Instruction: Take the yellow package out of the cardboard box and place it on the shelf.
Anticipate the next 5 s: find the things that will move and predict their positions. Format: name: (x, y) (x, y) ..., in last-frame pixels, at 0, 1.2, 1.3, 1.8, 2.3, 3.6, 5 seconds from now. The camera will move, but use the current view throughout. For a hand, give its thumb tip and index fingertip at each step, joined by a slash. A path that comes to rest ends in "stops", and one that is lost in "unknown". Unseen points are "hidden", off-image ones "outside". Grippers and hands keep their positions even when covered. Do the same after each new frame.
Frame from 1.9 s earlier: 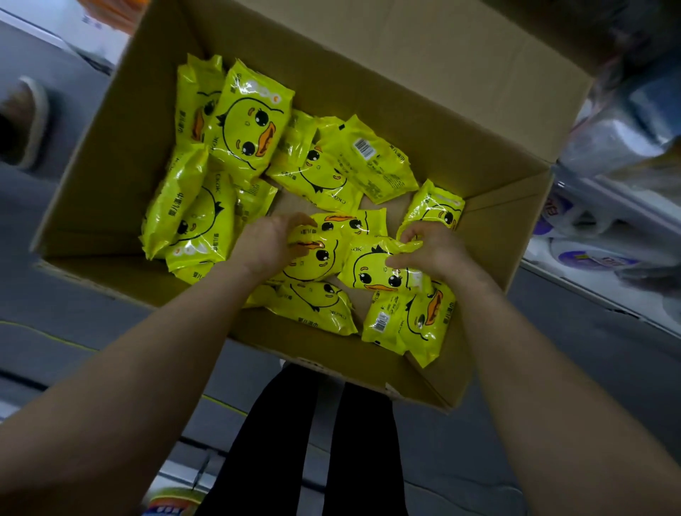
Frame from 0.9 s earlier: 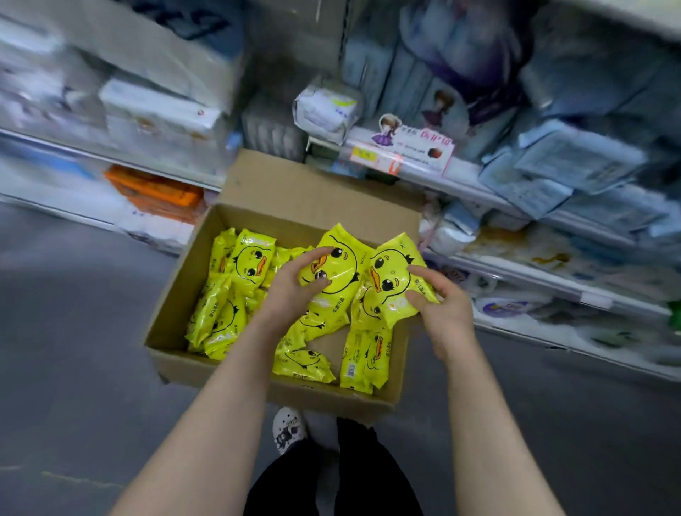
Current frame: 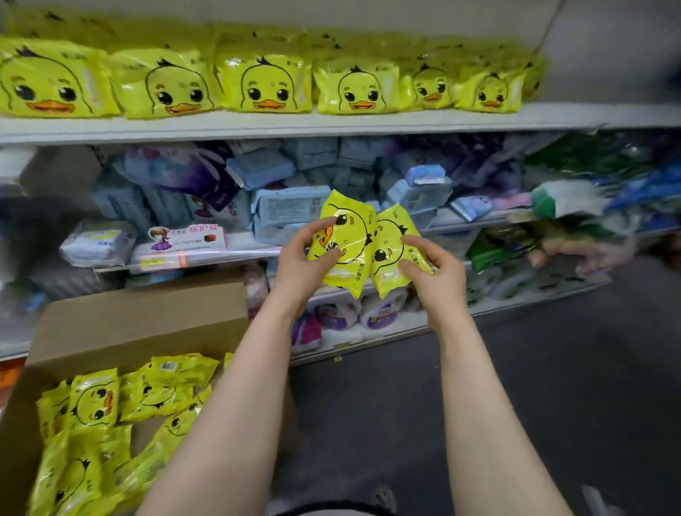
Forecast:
yellow duck wipes pack: (346, 239) (546, 96) (547, 90) (558, 51) (570, 48) (586, 79) (596, 81)
yellow duck wipes pack: (392, 247) (568, 120) (569, 111) (572, 85) (538, 86) hidden hidden
left hand: (340, 252)/(338, 222) (527, 116)/(534, 89) (528, 109)/(535, 83) (523, 72)/(528, 44) (523, 72)/(522, 47) (545, 98)/(550, 73) (444, 135)/(442, 108)
right hand: (399, 265)/(399, 240) (573, 135)/(578, 114) (571, 128)/(580, 105) (580, 95)/(579, 77) (553, 83)/(545, 68) (552, 93)/(554, 63) (457, 129)/(452, 98)

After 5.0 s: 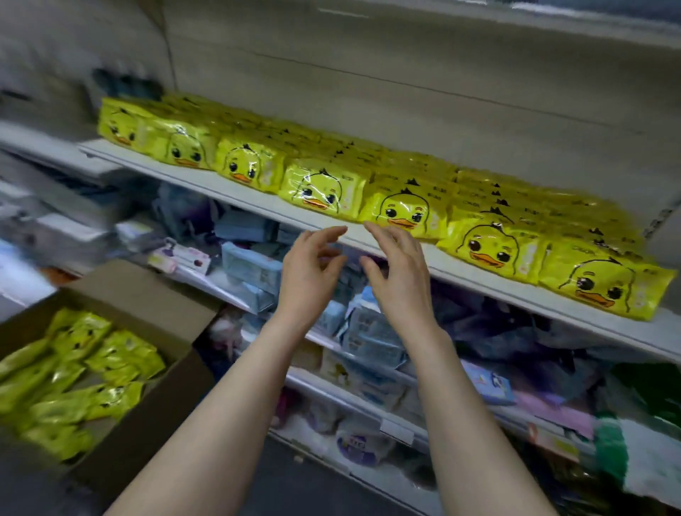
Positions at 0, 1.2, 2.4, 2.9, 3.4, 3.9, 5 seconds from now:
yellow duck wipes pack: hidden hidden (85, 347) (85, 347) (85, 347) (99, 356) (75, 359)
yellow duck wipes pack: hidden (141, 351) (141, 351) (141, 351) (125, 356) (133, 354) (133, 364)
left hand: (341, 257)/(345, 228) (19, 256)/(18, 228) (46, 339)/(62, 322) (83, 367)/(97, 348) (89, 375)/(101, 349) (93, 377)/(108, 357) (82, 373)/(88, 357)
right hand: (365, 258)/(369, 224) (55, 256)/(48, 226) (79, 356)/(94, 334) (126, 363)/(148, 341) (136, 375)/(127, 363) (128, 365)/(141, 350) (132, 377)/(145, 353)

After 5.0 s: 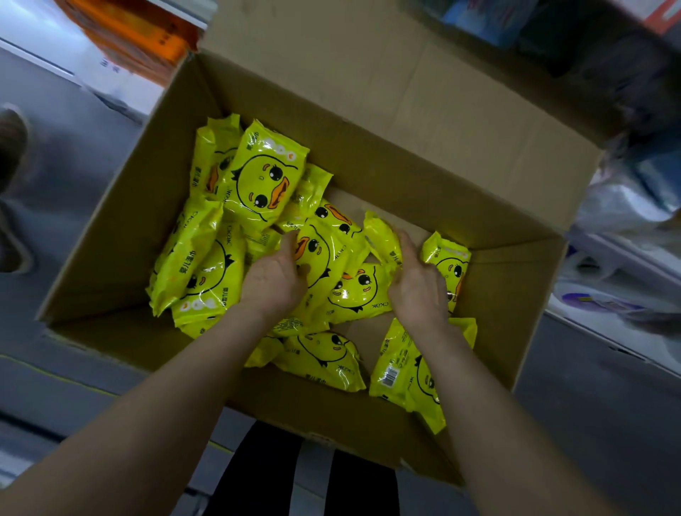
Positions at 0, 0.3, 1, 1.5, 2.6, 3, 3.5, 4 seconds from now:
yellow duck wipes pack: (317, 261) (312, 265) (310, 285) (328, 285) hidden hidden hidden hidden
yellow duck wipes pack: (383, 243) (358, 259) (367, 301) (435, 284) hidden hidden hidden hidden
left hand: (307, 264)/(292, 227) (295, 276)/(292, 236) (291, 283)/(309, 244) (311, 284)/(320, 217) unknown
right hand: (403, 275)/(404, 225) (368, 250)/(362, 253) (388, 299)/(380, 254) (436, 308)/(459, 284) unknown

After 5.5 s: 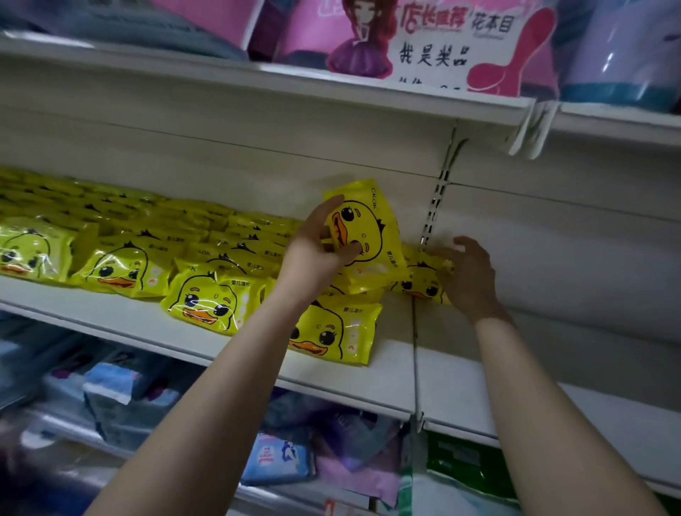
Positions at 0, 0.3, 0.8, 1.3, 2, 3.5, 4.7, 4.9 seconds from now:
yellow duck wipes pack: (365, 234) (407, 248) (430, 290) (418, 282) (423, 288) hidden hidden hidden
left hand: (364, 246)/(345, 196) (403, 259)/(388, 206) (375, 272)/(385, 238) (366, 275)/(377, 246) (280, 271)/(281, 232) outside outside outside
right hand: (439, 273)/(428, 253) (405, 258)/(411, 239) (444, 295)/(440, 266) (428, 292)/(443, 253) (315, 257)/(319, 227) outside outside outside

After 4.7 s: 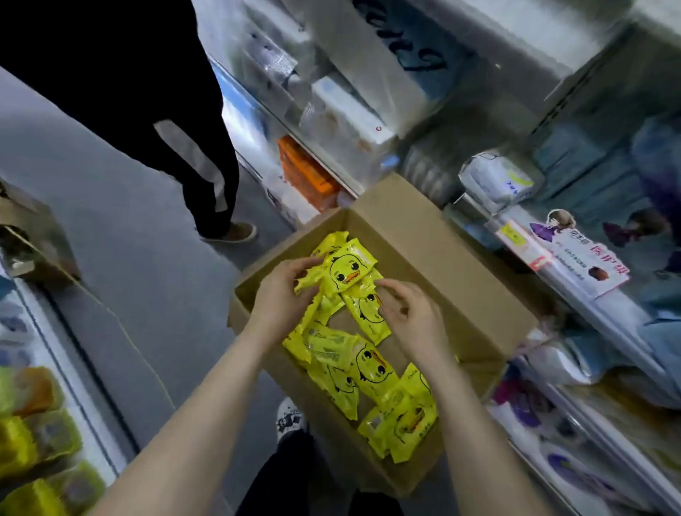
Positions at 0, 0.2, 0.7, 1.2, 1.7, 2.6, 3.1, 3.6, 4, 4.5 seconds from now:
yellow duck wipes pack: hidden hidden (307, 297) (312, 289) (330, 310) (383, 343) (467, 356) outside outside hidden
yellow duck wipes pack: (348, 266) (348, 266) (348, 266) (343, 288) (367, 326) (420, 357) (538, 415) outside hidden hidden
left hand: (318, 290)/(323, 259) (307, 296)/(310, 268) (306, 299)/(303, 269) (307, 287)/(311, 279) (323, 315)/(337, 281) (373, 345)/(389, 314) (452, 368)/(474, 322) outside outside unknown
right hand: (380, 307)/(373, 284) (364, 315)/(359, 291) (357, 279)/(345, 252) (352, 292)/(350, 262) (365, 341)/(385, 318) (422, 367)/(431, 352) (529, 436)/(555, 416) outside unknown

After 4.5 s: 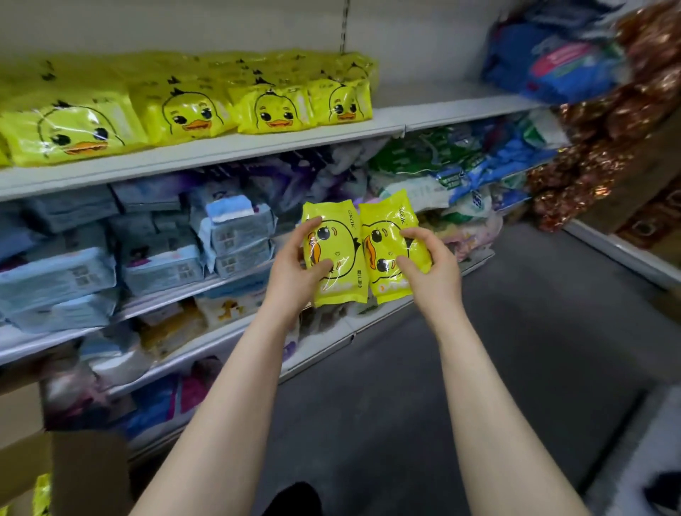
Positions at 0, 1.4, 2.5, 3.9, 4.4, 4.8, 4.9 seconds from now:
yellow duck wipes pack: (334, 252) (367, 41) (370, 35) (377, 76) (393, 65) (397, 70) (397, 70)
yellow duck wipes pack: (392, 246) (413, 73) (377, 66) hidden hidden hidden hidden
left hand: (329, 267)/(325, 219) (363, 48)/(347, 16) (359, 46)/(342, 13) (390, 100)/(378, 79) (385, 71)/(381, 45) (318, 95)/(307, 67) (289, 114)/(276, 83)
right hand: (398, 262)/(400, 236) (418, 81)/(415, 62) (370, 56)/(365, 46) (377, 87)/(368, 60) (387, 61)/(379, 36) (323, 89)/(310, 61) (298, 107)/(280, 77)

